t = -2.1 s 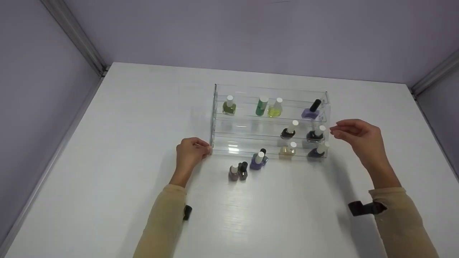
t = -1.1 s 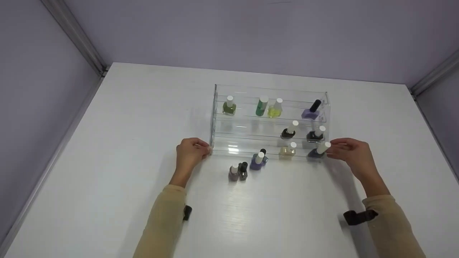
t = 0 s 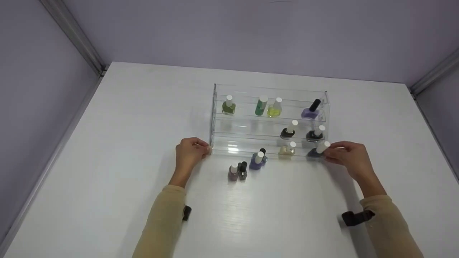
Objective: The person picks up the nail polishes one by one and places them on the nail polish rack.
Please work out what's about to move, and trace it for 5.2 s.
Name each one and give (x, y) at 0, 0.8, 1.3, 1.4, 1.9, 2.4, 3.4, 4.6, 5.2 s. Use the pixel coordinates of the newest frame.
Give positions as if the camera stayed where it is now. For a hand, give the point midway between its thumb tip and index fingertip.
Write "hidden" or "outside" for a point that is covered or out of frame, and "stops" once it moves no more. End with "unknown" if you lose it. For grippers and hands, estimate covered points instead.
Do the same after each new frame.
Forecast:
left hand: (209, 147) (209, 147) (209, 147) (209, 146) (209, 146) (208, 146) (217, 150) (233, 163) (236, 164)

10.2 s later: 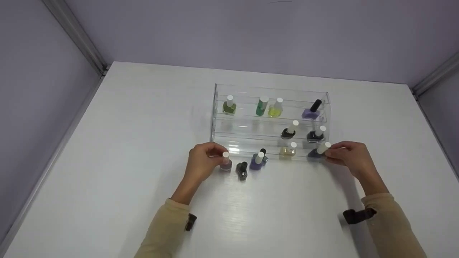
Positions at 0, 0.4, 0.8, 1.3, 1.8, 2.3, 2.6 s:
mauve nail polish bottle with white cap: (226, 162) (226, 158) (225, 154) (226, 150) (229, 148) (231, 143) (232, 140)
left hand: (228, 155) (227, 151) (227, 148) (229, 143) (232, 140) (234, 134) (235, 131)

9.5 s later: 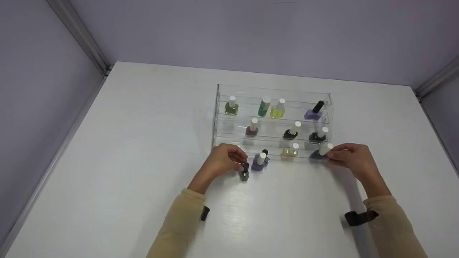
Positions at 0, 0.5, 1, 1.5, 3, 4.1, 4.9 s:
dark brown nail polish bottle with black cap: (245, 171) (245, 172) (245, 171) (245, 170) (245, 169) (238, 163) (230, 157)
left hand: (245, 163) (246, 164) (247, 164) (247, 163) (248, 163) (241, 157) (233, 150)

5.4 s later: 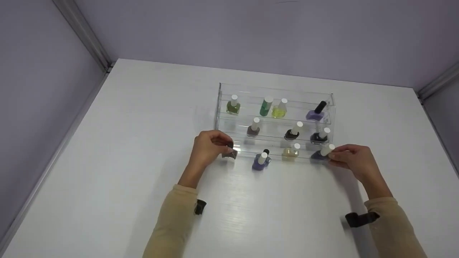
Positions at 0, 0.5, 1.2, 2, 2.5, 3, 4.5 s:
dark brown nail polish bottle with black cap: (229, 151) (229, 147) (227, 140) (228, 132) (227, 128) stops
left hand: (232, 145) (231, 140) (230, 132) (230, 124) (230, 120) stops

